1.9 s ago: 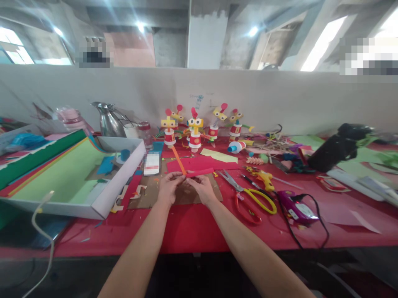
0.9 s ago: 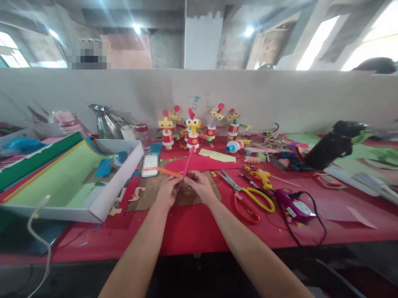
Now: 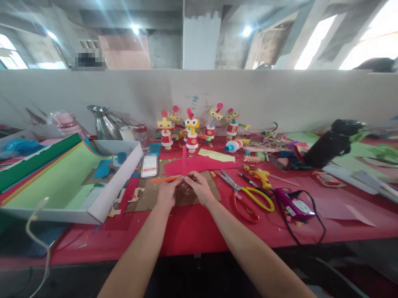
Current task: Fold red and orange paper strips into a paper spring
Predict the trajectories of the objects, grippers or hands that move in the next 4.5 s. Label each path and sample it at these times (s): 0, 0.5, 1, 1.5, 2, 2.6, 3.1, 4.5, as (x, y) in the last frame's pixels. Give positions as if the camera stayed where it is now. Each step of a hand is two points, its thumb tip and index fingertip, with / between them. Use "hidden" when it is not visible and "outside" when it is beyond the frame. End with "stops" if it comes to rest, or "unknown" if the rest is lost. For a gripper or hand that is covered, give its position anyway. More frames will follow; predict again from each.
left hand: (185, 177)/(183, 176) (184, 176)/(183, 177) (176, 171)/(179, 171) (186, 178)/(185, 180) stops

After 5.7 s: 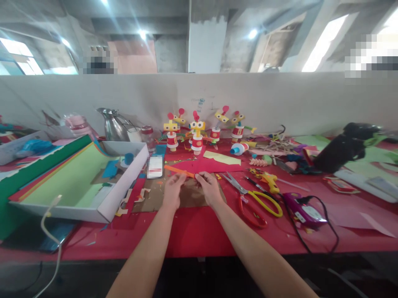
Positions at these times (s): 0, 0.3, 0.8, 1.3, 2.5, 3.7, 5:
left hand: (186, 174)/(186, 174) (191, 179)/(191, 178) (190, 179)/(189, 178) (192, 181)/(189, 177) (190, 178)/(186, 177) (192, 180)/(189, 180) (193, 179)/(192, 175)

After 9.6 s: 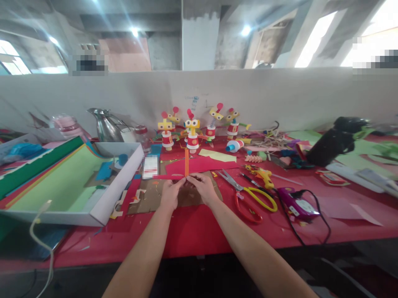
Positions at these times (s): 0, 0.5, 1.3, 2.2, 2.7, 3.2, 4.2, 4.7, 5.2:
left hand: (187, 179)/(186, 181) (188, 178)/(185, 178) (187, 177)/(183, 177) (185, 176)/(182, 178) (185, 176)/(181, 174) (186, 176)/(181, 173) (187, 178)/(185, 173) (188, 178)/(186, 179) (186, 178)/(181, 178)

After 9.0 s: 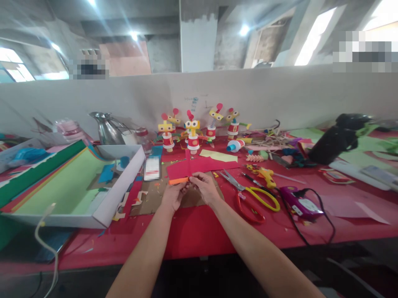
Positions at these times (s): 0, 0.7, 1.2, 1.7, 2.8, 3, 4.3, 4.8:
right hand: (190, 177)/(190, 178) (189, 178)/(190, 178) (188, 180)/(188, 179) (185, 183)/(183, 182) (186, 183)/(186, 180) (187, 182)/(187, 181) (190, 177)/(189, 176) (187, 182)/(186, 176)

